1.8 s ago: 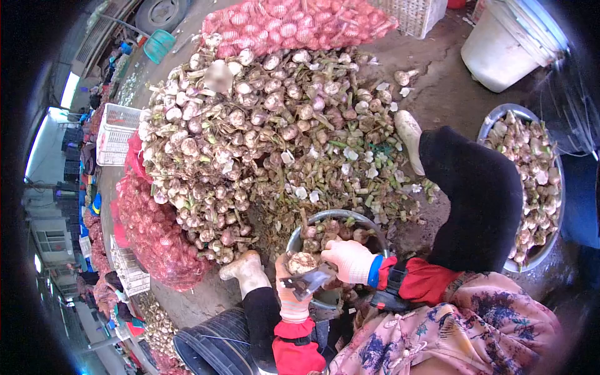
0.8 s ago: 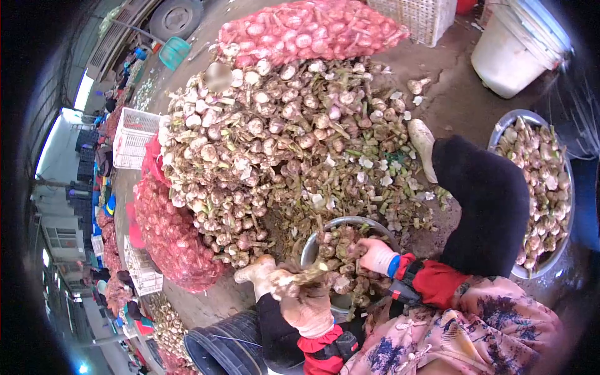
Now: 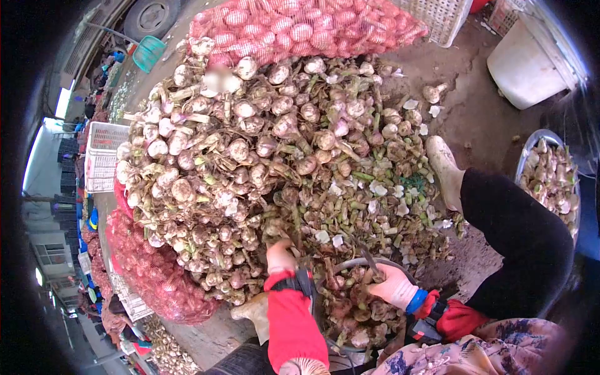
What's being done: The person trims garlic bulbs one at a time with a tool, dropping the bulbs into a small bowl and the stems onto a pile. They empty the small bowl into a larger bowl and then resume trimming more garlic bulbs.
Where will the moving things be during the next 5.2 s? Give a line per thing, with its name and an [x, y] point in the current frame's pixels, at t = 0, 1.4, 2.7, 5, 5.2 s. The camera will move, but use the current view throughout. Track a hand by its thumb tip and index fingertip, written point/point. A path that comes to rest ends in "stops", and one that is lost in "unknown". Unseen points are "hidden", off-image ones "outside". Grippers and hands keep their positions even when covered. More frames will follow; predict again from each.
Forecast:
metal trimming knife: [367, 259] [366, 318] hidden hidden hidden
garlic bulb: [274, 232] [320, 368] hidden hidden hidden
left hand: [292, 252]/[293, 246] [332, 366]/[314, 357] [305, 324]/[314, 318] [397, 366]/[397, 351] [401, 325]/[401, 316]
right hand: [366, 289]/[366, 274] [387, 323]/[382, 317] [412, 285]/[410, 276] unknown

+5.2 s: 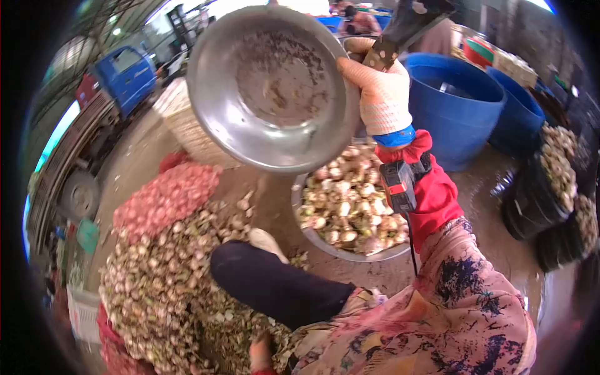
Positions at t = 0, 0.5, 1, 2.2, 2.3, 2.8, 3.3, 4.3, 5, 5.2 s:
metal trimming knife: [405, 28] [176, 166] [176, 168] [187, 269] [208, 276] hidden hidden [182, 310] [187, 322] [192, 291]
small steel bowl: [274, 89] [147, 228] [164, 211] [185, 307] [201, 310] [223, 326] [226, 351] stops
garlic bulb: hidden hidden hidden hidden hidden hidden hidden [165, 329] [183, 349] [177, 359]
left hand: [272, 338]/[272, 333] [322, 334]/[331, 332] [287, 342]/[298, 345] [216, 354]/[223, 355] [210, 344]/[216, 351] [225, 357]/[216, 360] [187, 317]/[185, 320] [163, 325]/[149, 322] [177, 341]/[161, 339] [163, 352]/[161, 352]
right hand: [341, 67]/[347, 50] [170, 184]/[166, 178] [177, 181]/[179, 175] [194, 286]/[193, 279] [213, 287]/[212, 278] [232, 297]/[230, 290] [218, 296]/[216, 287] [183, 316]/[181, 312] [203, 314]/[201, 312] [205, 293]/[201, 288]

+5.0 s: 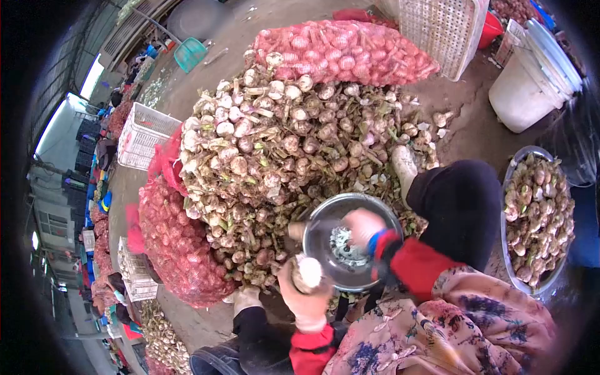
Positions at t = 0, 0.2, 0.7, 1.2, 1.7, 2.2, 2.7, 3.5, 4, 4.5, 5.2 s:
metal trimming knife: [323, 228] [348, 187] [351, 189] [354, 191] [357, 194] [354, 191] [324, 256] [329, 247] [332, 242] [360, 217] [344, 204]
garlic bulb: [307, 273] [281, 276] [260, 274] [289, 252] [339, 277] stops
garlic bulb: hidden hidden hidden hidden hidden [320, 188] [311, 249] [317, 269] [303, 251] hidden hidden
left hand: [323, 277]/[292, 261] [279, 278]/[268, 267] [262, 274]/[258, 260] [295, 248]/[295, 240] [325, 222]/[312, 218] [319, 195]/[318, 190] [334, 259]/[312, 238] [338, 277]/[309, 254] [311, 255]/[303, 241] [324, 222]/[316, 209] [328, 212]/[324, 204]
right hand: [358, 232]/[352, 225] [368, 201]/[364, 191] [374, 243]/[369, 233] [360, 242]/[361, 233] [351, 216]/[353, 210] [346, 210]/[348, 204] [351, 248]/[342, 242] [373, 223]/[372, 217] [347, 246]/[339, 238] [354, 224]/[355, 218] [339, 213]/[339, 199]

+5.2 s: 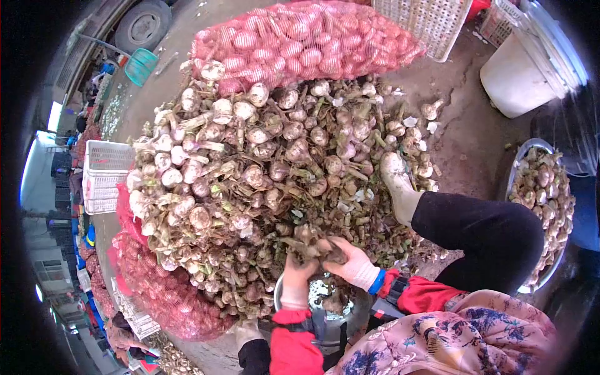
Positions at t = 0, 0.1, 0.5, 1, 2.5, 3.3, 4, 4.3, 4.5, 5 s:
metal trimming knife: [330, 251] [330, 252] [340, 293] [324, 340] [326, 312] [333, 262] [343, 235] [324, 276] [333, 310] [325, 331]
garlic bulb: [304, 246] [304, 271] [316, 317] [314, 328] [270, 337] hidden hidden hidden hidden hidden
garlic bulb: hidden hidden hidden hidden hidden hidden [288, 250] [302, 302] [307, 314] [314, 327]
left hand: [313, 260]/[307, 247] [322, 276]/[305, 261] [333, 322]/[303, 304] [334, 331]/[309, 319] [281, 339]/[274, 330] [293, 249]/[279, 240] [297, 261]/[278, 246] [322, 319]/[285, 282] [333, 326]/[297, 298] [324, 332]/[299, 316]
right hand: [326, 264]/[324, 246] [323, 276]/[317, 257] [339, 306]/[331, 291] [351, 324]/[340, 319] [331, 320]/[324, 312] [332, 279]/[332, 269] [326, 272]/[323, 263] [326, 316]/[316, 307] [336, 325]/[325, 312] [346, 317]/[340, 309]

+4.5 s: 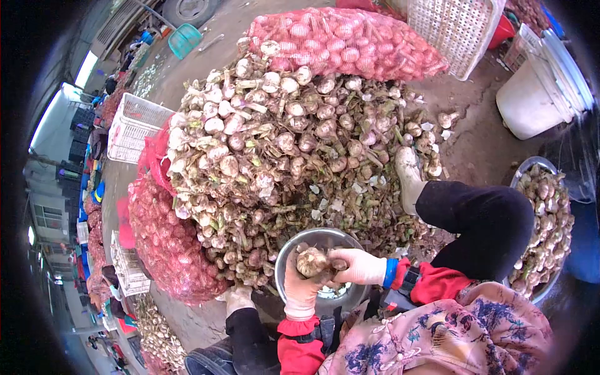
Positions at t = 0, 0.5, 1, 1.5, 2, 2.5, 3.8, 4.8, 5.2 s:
metal trimming knife: [336, 264] [323, 289] [324, 265] [357, 242] [335, 222] [339, 210] [338, 209] [333, 250] [321, 293]
garlic bulb: [311, 262] [314, 278] [274, 281] [295, 269] hidden hidden hidden hidden hidden
garlic bulb: hidden hidden hidden hidden hidden hidden hidden [312, 261] [310, 278]
left hand: [334, 276]/[304, 245] [324, 283]/[302, 266] [290, 283]/[276, 273] [311, 272]/[306, 264] [288, 211]/[280, 205] [288, 230]/[294, 231] [288, 222]/[271, 215] [327, 272]/[311, 250] [326, 290]/[307, 268]
right hand: [335, 279]/[327, 265] [345, 278]/[341, 269] [339, 265]/[336, 261] [354, 252]/[353, 246] [333, 250]/[333, 245] [329, 240]/[330, 232] [335, 237]/[335, 229] [331, 270]/[318, 254] [347, 283]/[338, 275]

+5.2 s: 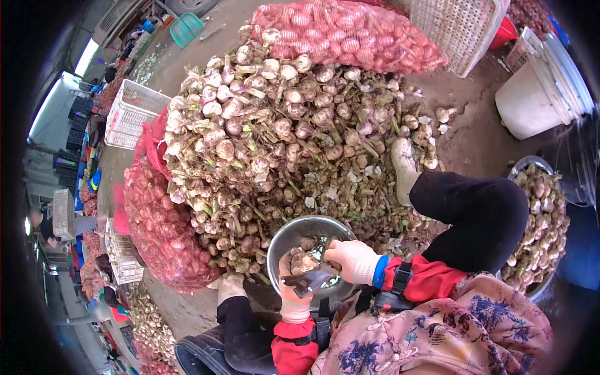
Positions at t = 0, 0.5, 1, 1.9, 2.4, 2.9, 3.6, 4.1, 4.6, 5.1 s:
metal trimming knife: [312, 278] [344, 213] [334, 242] [339, 194] [329, 206] [310, 283] [336, 231] [353, 235] [335, 204] [339, 197]
garlic bulb: [302, 262] [294, 273] [269, 252] hidden hidden hidden hidden hidden hidden hidden
garlic bulb: hidden hidden hidden hidden [309, 251] [303, 269] [269, 264] [271, 250] hidden hidden
left hand: [317, 275]/[299, 252] [314, 283]/[287, 261] [273, 257]/[274, 241] [292, 207]/[284, 195] [326, 262]/[303, 238] [325, 277]/[297, 255] [280, 264]/[268, 252] [281, 252]/[276, 240] [284, 207]/[282, 201] [268, 210]/[267, 206]
right hand: [339, 269]/[330, 261] [359, 224]/[358, 218] [340, 250]/[337, 241] [326, 219]/[328, 215] [321, 244]/[316, 236] [337, 273]/[327, 265] [339, 237]/[334, 230] [348, 243]/[349, 234] [329, 229]/[330, 224] [326, 224]/[327, 217]

